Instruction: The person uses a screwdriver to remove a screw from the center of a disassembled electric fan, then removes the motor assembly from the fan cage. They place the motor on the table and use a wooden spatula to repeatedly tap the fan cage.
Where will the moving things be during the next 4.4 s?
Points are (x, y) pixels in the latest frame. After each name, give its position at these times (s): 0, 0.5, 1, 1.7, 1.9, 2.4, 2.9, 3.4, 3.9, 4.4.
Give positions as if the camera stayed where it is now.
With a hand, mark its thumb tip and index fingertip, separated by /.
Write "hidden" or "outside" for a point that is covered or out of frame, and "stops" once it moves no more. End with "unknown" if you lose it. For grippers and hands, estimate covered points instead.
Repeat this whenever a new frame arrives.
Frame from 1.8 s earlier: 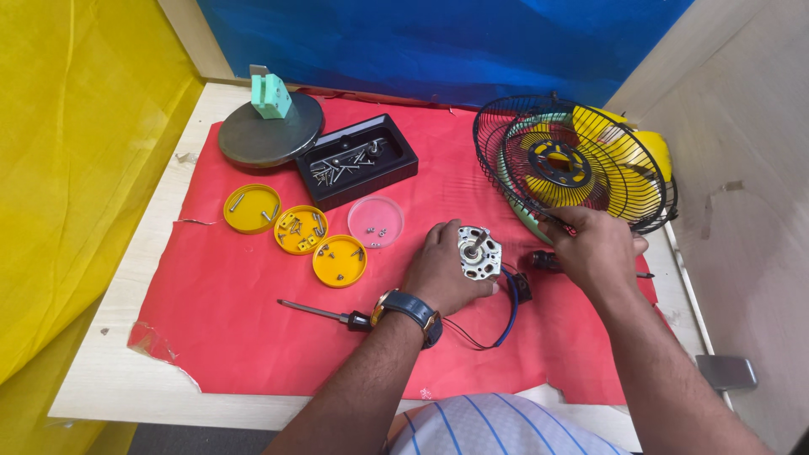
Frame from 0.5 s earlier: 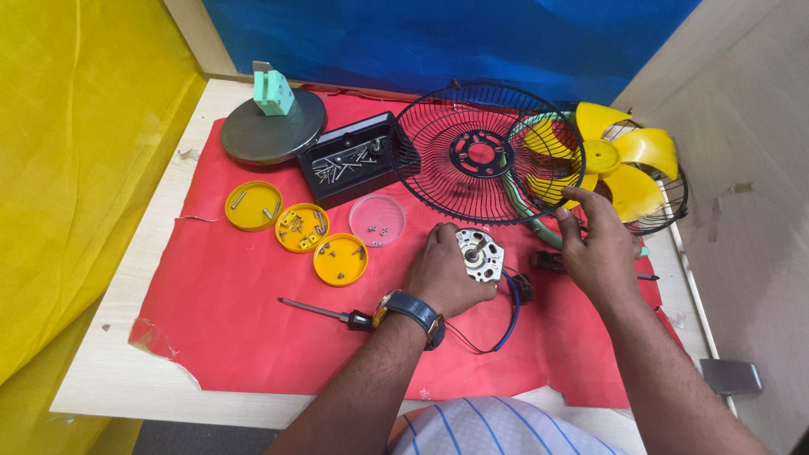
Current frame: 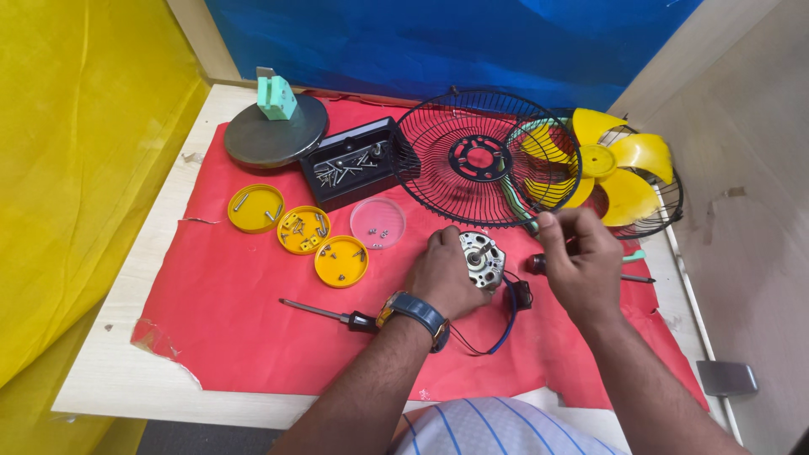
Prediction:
wooden brush with black bristles: hidden hidden (247, 94) (247, 94) (247, 94) (379, 137) (404, 134) (516, 199) (500, 169) (480, 136)
silver fan motor with wires: (479, 262) (459, 178) (471, 203) (494, 229) (472, 261) stops
left hand: (491, 294)/(452, 237) (493, 207)/(424, 140) (503, 235)/(444, 169) (530, 280)/(462, 188) (501, 240)/(452, 193) (373, 180)/(304, 127) (404, 188)/(354, 138) (501, 224)/(461, 168) (430, 201)/(397, 192) (434, 201)/(407, 179)
right hand: (541, 218)/(549, 227) (542, 176)/(537, 197) (530, 193)/(522, 199) (540, 198)/(543, 216) (534, 199)/(538, 222) (532, 189)/(536, 217) (552, 171)/(553, 189) (568, 219)/(573, 189) (524, 213)/(540, 213) (516, 173)/(532, 154)

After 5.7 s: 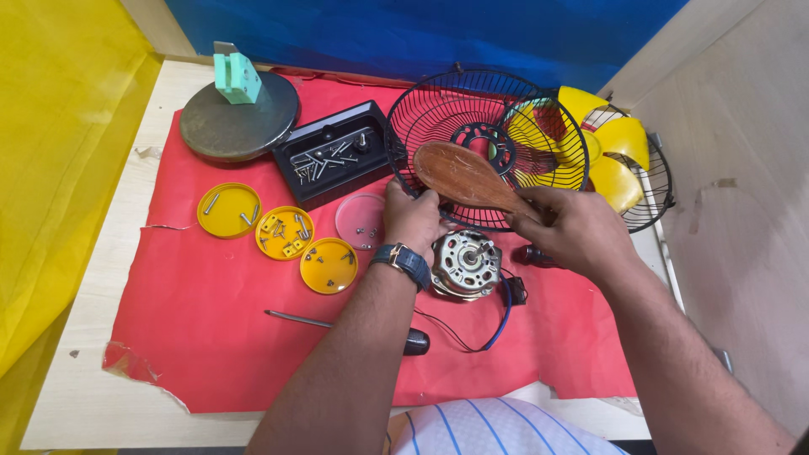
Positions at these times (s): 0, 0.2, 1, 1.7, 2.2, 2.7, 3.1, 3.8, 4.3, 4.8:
black wire fan grille with ring hub: (484, 150) (482, 147) (476, 154) (474, 187) (487, 200) (515, 200) (480, 193) (475, 204) (536, 222) (514, 208)
wooden brush with black bristles: (473, 181) (496, 174) (481, 121) (507, 108) (437, 140) (460, 123) (457, 190) (470, 203) (462, 161) (472, 160)
left hand: (436, 193)/(420, 176) (434, 194)/(412, 176) (439, 197)/(416, 154) (396, 172)/(405, 165) (379, 142)/(399, 158) (400, 139)/(420, 154) (346, 141)/(396, 154) (347, 140)/(380, 152) (397, 140)/(419, 154) (380, 135)/(409, 152)
right hand: (514, 223)/(523, 198) (535, 217)/(550, 196) (519, 165)/(533, 137) (522, 148)/(543, 122) (480, 175)/(488, 141) (495, 164)/(509, 137) (516, 221)/(514, 181) (533, 229)/(529, 195) (511, 210)/(515, 172) (520, 205)/(524, 170)

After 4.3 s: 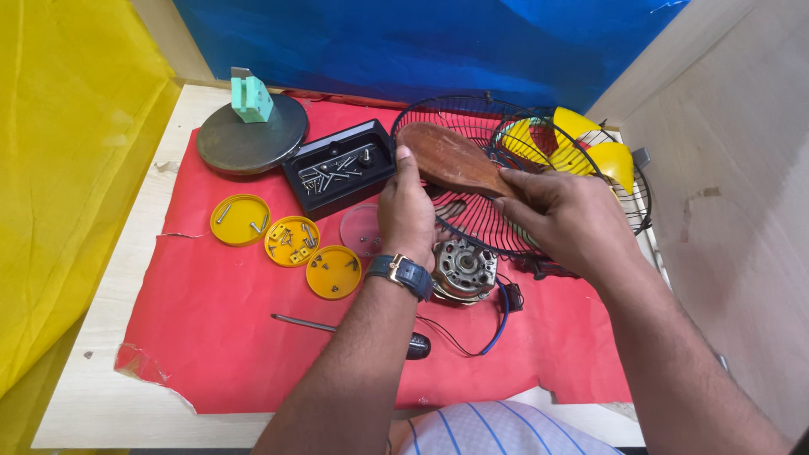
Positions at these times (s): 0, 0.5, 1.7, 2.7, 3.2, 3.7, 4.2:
black wire fan grille with ring hub: (498, 177) (480, 166) (469, 173) (452, 166) (445, 164) (447, 166) (440, 161)
wooden brush with black bristles: (458, 163) (466, 163) (496, 163) (504, 186) (506, 199) (463, 198) (534, 204)
left hand: (399, 147)/(420, 163) (384, 143)/(411, 161) (384, 157)/(399, 168) (365, 153)/(388, 166) (364, 150)/(383, 164) (352, 147)/(389, 161) (349, 139)/(380, 159)
right hand: (504, 210)/(508, 177) (512, 205)/(516, 174) (531, 204)/(545, 180) (560, 222)/(566, 198) (560, 237)/(568, 214) (525, 237)/(522, 209) (593, 237)/(597, 213)

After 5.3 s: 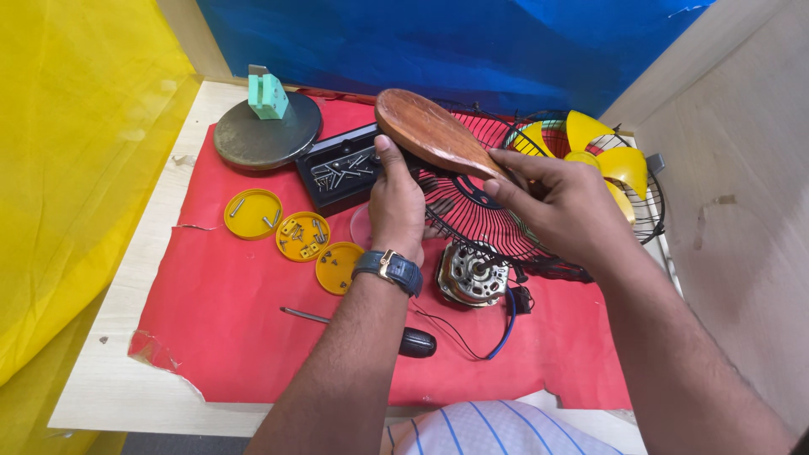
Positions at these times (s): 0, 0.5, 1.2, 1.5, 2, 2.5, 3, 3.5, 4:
black wire fan grille with ring hub: (496, 188) (484, 182) (485, 177) (457, 162) (439, 155) (435, 152) (457, 152) (482, 166) (472, 163)
wooden brush with black bristles: (437, 136) (415, 93) (526, 109) (547, 124) (553, 164) (494, 204) (425, 164) (451, 117) (531, 133)
left hand: (380, 136)/(399, 152) (392, 143)/(412, 162) (389, 144)/(419, 161) (359, 139)/(394, 150) (344, 141)/(380, 149) (349, 145)/(382, 150) (353, 145)/(386, 149) (380, 141)/(413, 154) (374, 145)/(407, 156)
right hand: (489, 189)/(493, 152) (465, 145)/(463, 103) (562, 153)/(564, 128) (579, 164)/(583, 140) (593, 217)/(596, 184) (562, 256)/(542, 226) (485, 210)/(474, 170) (496, 156)/(495, 122) (561, 173)/(564, 149)

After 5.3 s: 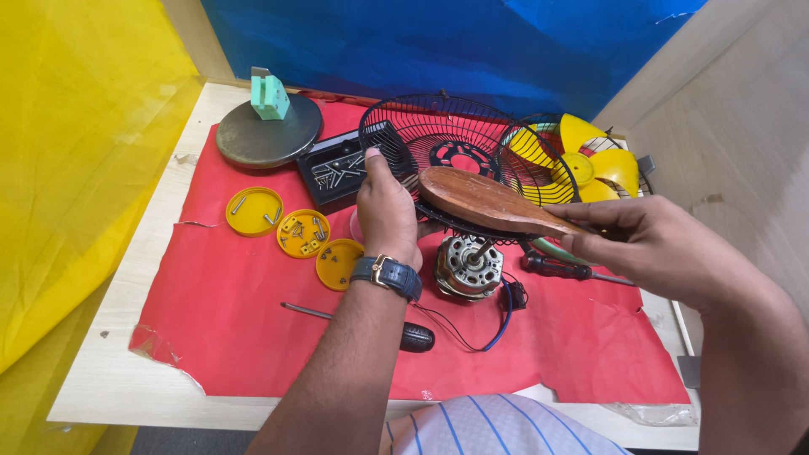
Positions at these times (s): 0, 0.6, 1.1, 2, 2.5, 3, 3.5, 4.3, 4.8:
black wire fan grille with ring hub: (463, 164) (463, 166) (481, 163) (486, 174) (476, 170) (475, 177) (471, 178) (483, 187) (463, 174)
wooden brush with black bristles: (493, 206) (484, 205) (454, 170) (522, 146) (458, 190) (485, 195) (481, 194) (455, 166) (494, 194)
left hand: (369, 152)/(399, 161) (369, 146)/(409, 171) (377, 142)/(404, 153) (388, 145)/(424, 170) (375, 149)/(414, 156) (384, 148)/(412, 166) (381, 146)/(416, 164) (394, 153)/(421, 170) (367, 149)/(394, 165)
right hand: (565, 237)/(553, 216) (547, 241)/(530, 214) (518, 217)/(510, 183) (553, 186)/(563, 166) (515, 244)/(506, 209) (552, 233)/(542, 208) (549, 236)/(536, 211) (506, 214)/(508, 180) (562, 231)/(553, 209)

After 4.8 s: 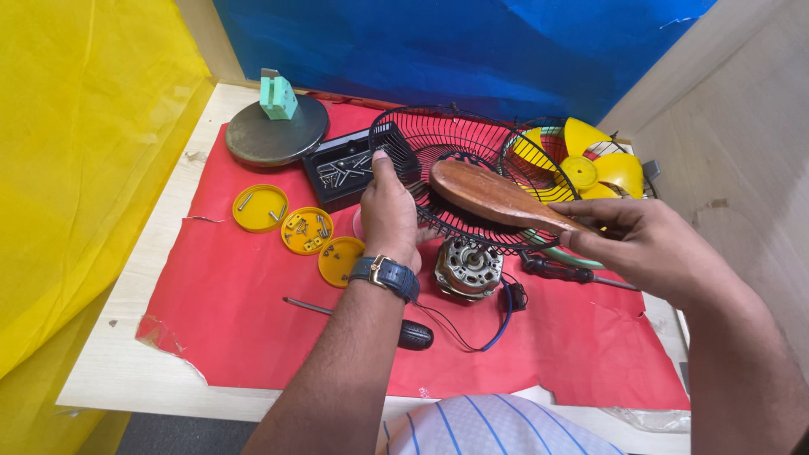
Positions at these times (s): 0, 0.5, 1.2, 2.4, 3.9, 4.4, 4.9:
black wire fan grille with ring hub: (469, 178) (483, 173) (481, 163) (471, 165) (486, 85) (487, 98) (476, 162)
wooden brush with black bristles: (499, 198) (486, 158) (491, 160) (446, 172) (573, 111) (666, 73) (626, 130)
left hand: (376, 152)/(402, 168) (394, 153)/(422, 168) (405, 141)/(420, 151) (407, 175)/(420, 177) (456, 121)/(439, 82) (447, 153)/(471, 107) (448, 186)/(472, 164)
right hand: (566, 237)/(558, 215) (524, 201)/(531, 172) (544, 193)/(542, 170) (485, 206)/(487, 180) (590, 179)/(592, 195) (656, 131)/(620, 164) (582, 168)/(581, 171)

